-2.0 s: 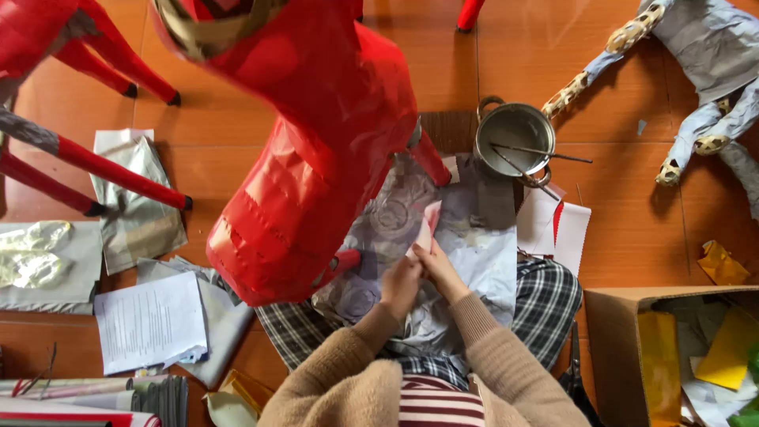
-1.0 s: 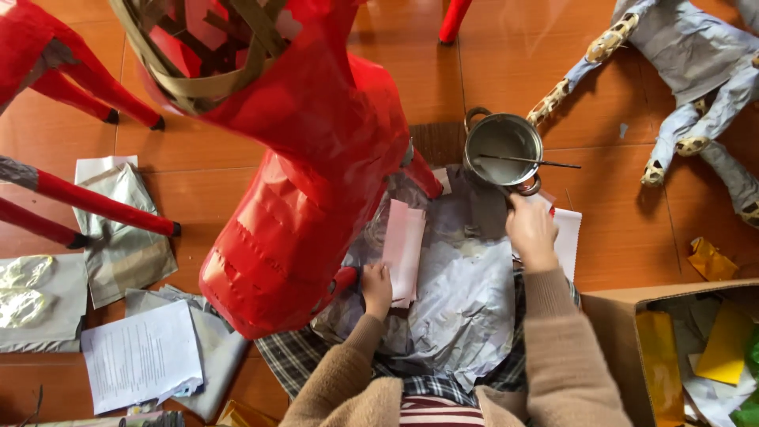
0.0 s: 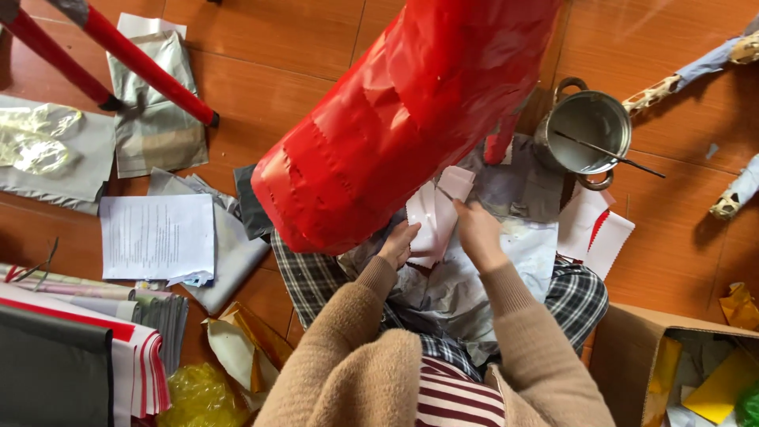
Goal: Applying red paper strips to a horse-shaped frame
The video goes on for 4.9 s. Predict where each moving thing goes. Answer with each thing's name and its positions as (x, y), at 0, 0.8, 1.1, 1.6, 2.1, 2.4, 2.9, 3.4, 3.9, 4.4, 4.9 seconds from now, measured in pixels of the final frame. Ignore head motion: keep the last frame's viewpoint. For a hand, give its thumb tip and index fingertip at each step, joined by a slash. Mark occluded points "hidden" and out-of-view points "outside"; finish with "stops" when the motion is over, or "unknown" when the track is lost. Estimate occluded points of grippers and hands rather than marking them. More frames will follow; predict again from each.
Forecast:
red paper strip with white back: (422, 217) (421, 216) (421, 219) (421, 216) (422, 204) (432, 186) (483, 230) outside outside outside outside
thin dark glue brush: (446, 195) (436, 263) (445, 198) (444, 188) (436, 195) (568, 181) (619, 225) stops
left hand: (421, 218)/(417, 216) (413, 219)/(403, 220) (412, 219)/(401, 221) (415, 219)/(410, 222) (409, 235)/(422, 222) (437, 223)/(443, 216) (484, 243)/(484, 235) outside outside outside outside
right hand: (458, 212)/(452, 202) (459, 298)/(451, 286) (468, 237)/(459, 209) (456, 215)/(448, 199) (448, 215)/(449, 194) (566, 227)/(569, 214) (482, 236)/(476, 212) (633, 56)/outside outside outside outside

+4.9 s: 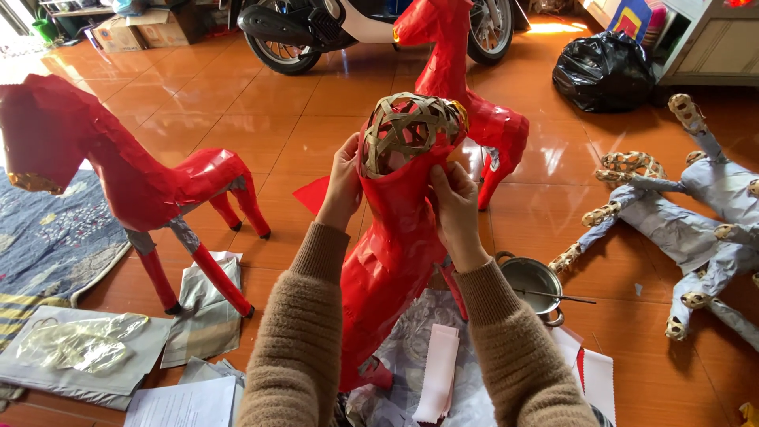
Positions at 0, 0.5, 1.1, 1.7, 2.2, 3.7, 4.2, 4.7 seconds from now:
thin dark glue brush: (516, 303) (516, 303) (516, 303) (516, 303) (516, 303) (523, 311) (512, 312) (519, 320)
left hand: (374, 137)/(377, 138) (376, 140)/(385, 134) (371, 141)/(374, 132) (349, 124)/(379, 125) (342, 131)/(392, 132) (441, 401)/(412, 389) (420, 387)/(422, 383) (426, 384)/(422, 381)
right hand: (434, 168)/(433, 175) (431, 165)/(433, 171) (440, 161)/(438, 172) (449, 149)/(471, 135) (445, 192)/(457, 170) (521, 314)/(524, 313) (513, 339)/(517, 323) (531, 354)/(524, 346)

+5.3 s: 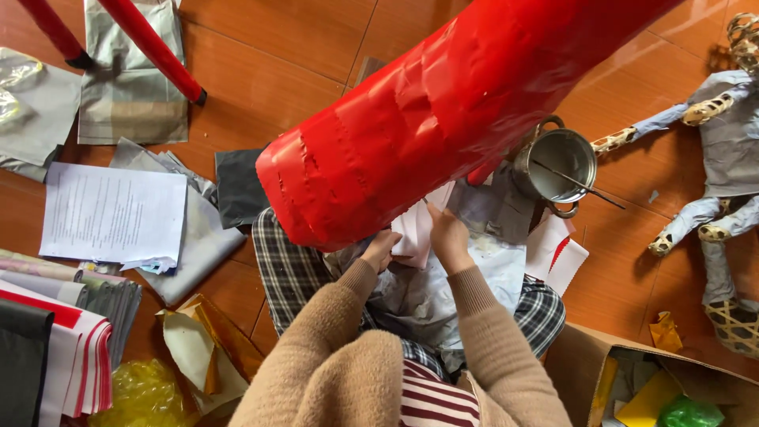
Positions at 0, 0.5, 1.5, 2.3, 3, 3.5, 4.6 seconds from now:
red paper strip with white back: (407, 225) (409, 236) (409, 215) (429, 195) (546, 187) outside outside
thin dark glue brush: (427, 204) (418, 274) (446, 212) (533, 236) hidden hidden hidden
left hand: (406, 230)/(398, 225) (401, 224)/(392, 232) (405, 228)/(398, 228) (423, 223)/(419, 222) (542, 190)/(582, 175) outside outside
right hand: (441, 220)/(429, 207) (442, 312)/(433, 298) (447, 227)/(441, 213) (519, 264)/(523, 241) (498, 220)/(503, 208) outside outside/(714, 8)

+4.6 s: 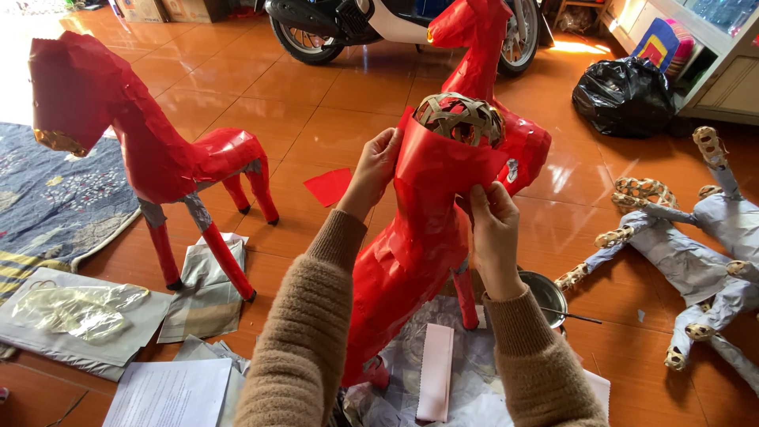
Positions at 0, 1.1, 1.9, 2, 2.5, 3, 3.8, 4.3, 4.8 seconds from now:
red paper horse with exposed woven head: (413, 249) (413, 249) (413, 249) (413, 249) (413, 249) (413, 249) (413, 249) (394, 255) (392, 268)
red paper strip with white back: (441, 164) (431, 160) (432, 152) (434, 152) (430, 151) (435, 152) (428, 157) (428, 157) hidden
left hand: (404, 124)/(411, 140) (415, 140)/(417, 139) (394, 122)/(425, 141) (398, 121)/(428, 144) (388, 127)/(419, 142) (399, 133)/(423, 149) (308, 226)/(318, 210) (368, 395)/(369, 384) (366, 397)/(361, 378)
right hand: (475, 184)/(467, 190) (458, 176)/(459, 183) (479, 156)/(500, 142) (483, 152)/(502, 141) (497, 164)/(511, 160) (435, 190)/(459, 163) (480, 231)/(477, 215) (449, 290)/(455, 281) (455, 303)/(461, 273)

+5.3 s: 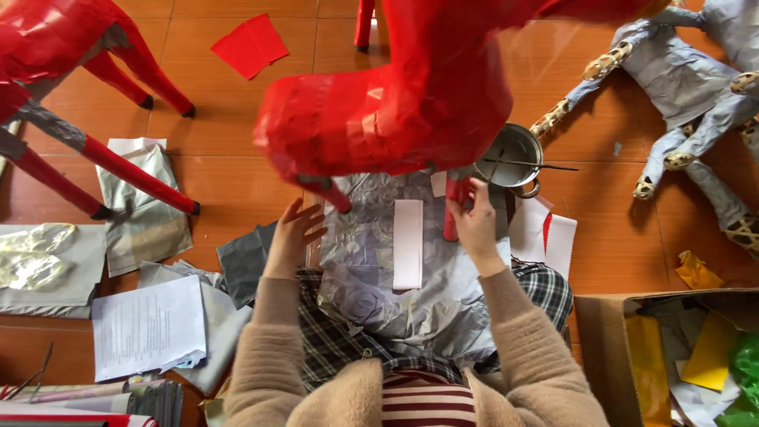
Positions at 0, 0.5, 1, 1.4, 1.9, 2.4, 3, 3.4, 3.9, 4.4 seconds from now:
red paper horse with exposed woven head: (397, 107) (390, 87) stops
small square red-and-white paper patch: (439, 184) (439, 184) (431, 179) (416, 181) (369, 256) (374, 265) (373, 248) (361, 232) (371, 232) (359, 232)
thin dark glue brush: (495, 170) (495, 170) (495, 170) (495, 170) (495, 170) (488, 162) (477, 185) (488, 204) (419, 253) (399, 272)
left hand: (311, 217)/(301, 199) (355, 245)/(362, 236) (316, 261)/(329, 246) (316, 250)/(333, 240) (369, 247)/(370, 239) (368, 263)/(373, 247) (360, 247)/(370, 238) (341, 227)/(351, 218) (350, 230)/(363, 215) (333, 224)/(350, 211)
right hand: (446, 197)/(462, 181) (446, 212)/(448, 211) (413, 197)/(424, 178) (398, 201)/(410, 187) (461, 238)/(453, 233) (488, 169)/(490, 175) (474, 207)/(478, 195) (486, 199)/(478, 195) (441, 276)/(434, 264) (427, 291)/(416, 276)

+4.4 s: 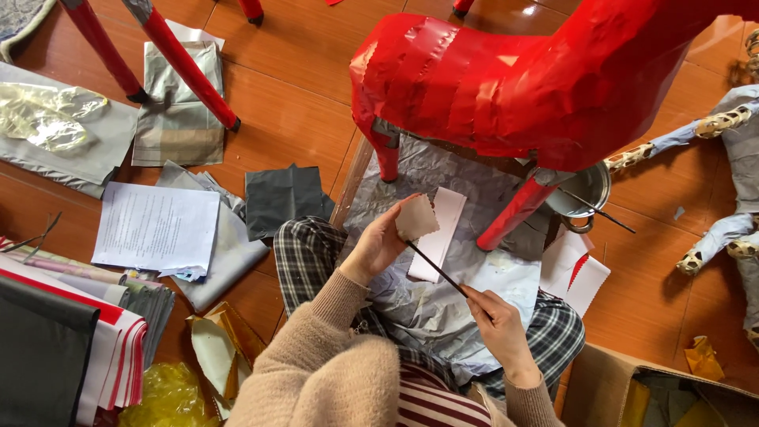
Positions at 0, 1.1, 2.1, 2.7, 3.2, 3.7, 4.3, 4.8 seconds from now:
small square red-and-white paper patch: (416, 218) (427, 227) (442, 241) (489, 219) (520, 171) (525, 168) (508, 158) (513, 159)
thin dark glue brush: (439, 270) (456, 253) (503, 285) (573, 212) stops
left hand: (399, 204)/(418, 196) (410, 216)/(428, 205) (426, 224)/(448, 221) (467, 200)/(491, 194) (515, 174)/(497, 78) (540, 161)/(528, 59) stops
right hand: (469, 304)/(461, 284) (478, 295)/(475, 276) (508, 301)/(507, 286) (508, 239)/(519, 222) (519, 181)/(521, 183) (535, 175)/(520, 191) (492, 169)/(492, 160) (523, 153)/(532, 143)

